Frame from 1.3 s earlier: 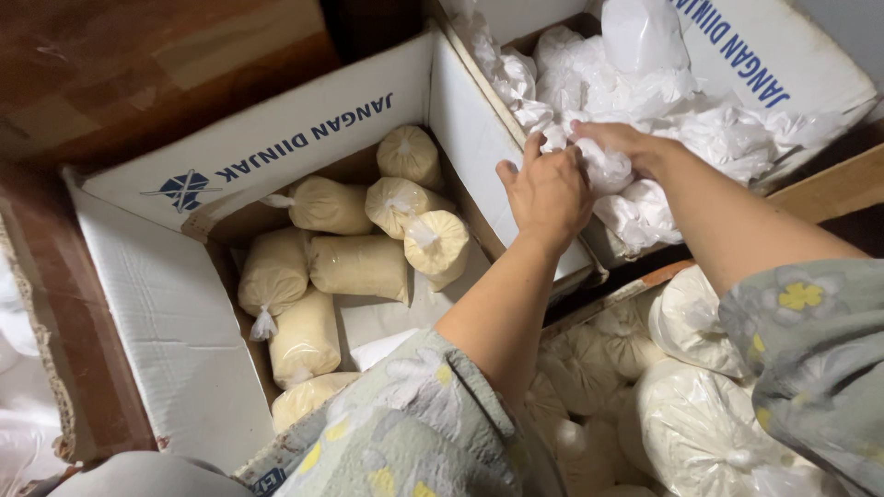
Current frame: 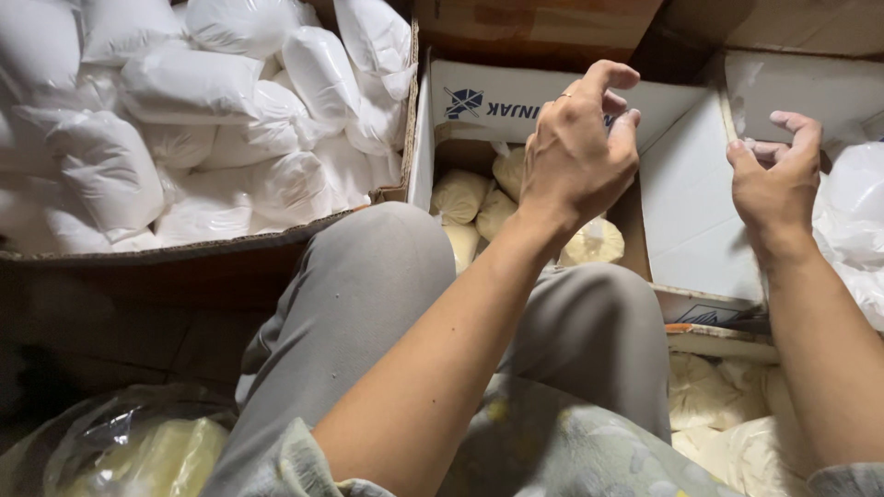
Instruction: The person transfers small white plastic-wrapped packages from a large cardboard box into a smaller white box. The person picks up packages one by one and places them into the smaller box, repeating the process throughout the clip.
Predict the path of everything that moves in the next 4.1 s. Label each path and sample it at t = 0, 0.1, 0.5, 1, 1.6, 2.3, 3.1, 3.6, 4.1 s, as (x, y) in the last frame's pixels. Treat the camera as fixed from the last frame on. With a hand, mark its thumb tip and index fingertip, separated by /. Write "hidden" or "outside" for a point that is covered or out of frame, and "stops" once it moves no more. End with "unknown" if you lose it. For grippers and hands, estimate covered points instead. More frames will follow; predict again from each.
small knotted bag of white powder: (260, 127) (260, 127) (260, 127) (260, 127) (260, 127) (223, 141) (217, 129) (385, 37) (636, 95)
left hand: (629, 113)/(630, 76) (625, 109)/(626, 71) (603, 90)/(614, 56) (485, 50)/(466, 27) (258, 167)/(215, 144) (262, 155)/(262, 144) (272, 113)/(234, 108) (386, 16)/(388, 36) (705, 179)/(707, 116)
right hand: (738, 149)/(778, 121) (735, 143)/(778, 113) (730, 121)/(780, 85) (571, 76)/(587, 47) (342, 156)/(343, 137) (326, 173)/(327, 155) (345, 145)/(345, 143) (452, 39)/(424, 63) (728, 94)/(654, 118)

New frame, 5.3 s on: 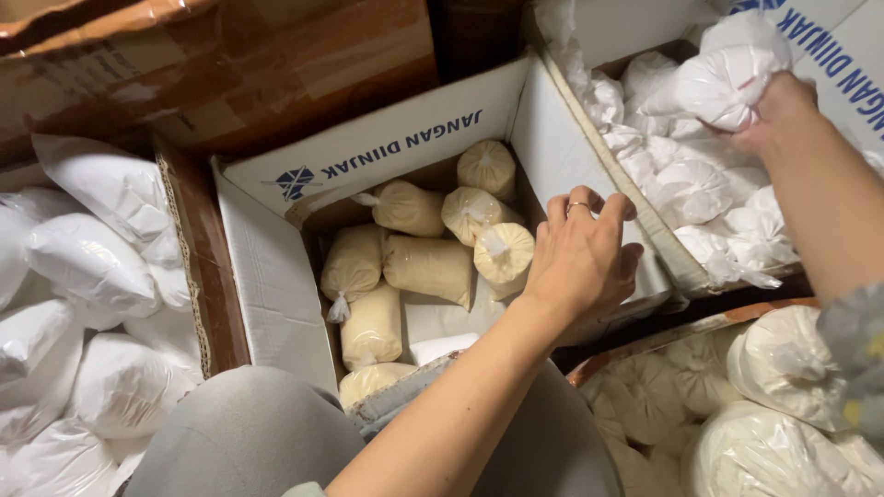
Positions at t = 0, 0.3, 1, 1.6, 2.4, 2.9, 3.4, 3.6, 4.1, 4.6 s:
small knotted bag of white powder: (728, 79) (669, 84) (616, 51) stops
smooth plump white bag: (748, 58) (748, 58) (748, 58) (748, 58) (717, 70) (715, 54) (719, 66) (718, 68) hidden hidden
left hand: (636, 256)/(628, 211) (623, 247)/(616, 209) (610, 252)/(608, 214) (660, 238)/(669, 194) (690, 143)/(679, 138) (689, 146)/(674, 140) (689, 145)/(672, 137) (688, 142)/(672, 137) (691, 139)/(677, 136) (683, 152)/(672, 148)
right hand: (740, 80)/(744, 60) (693, 67)/(701, 43) (612, 59)/(635, 38) (626, 69)/(636, 43) (732, 80)/(751, 63) (719, 71)/(719, 11) (717, 77)/(719, 17) (699, 79)/(712, 35) (702, 73)/(720, 33) (715, 97)/(736, 77)

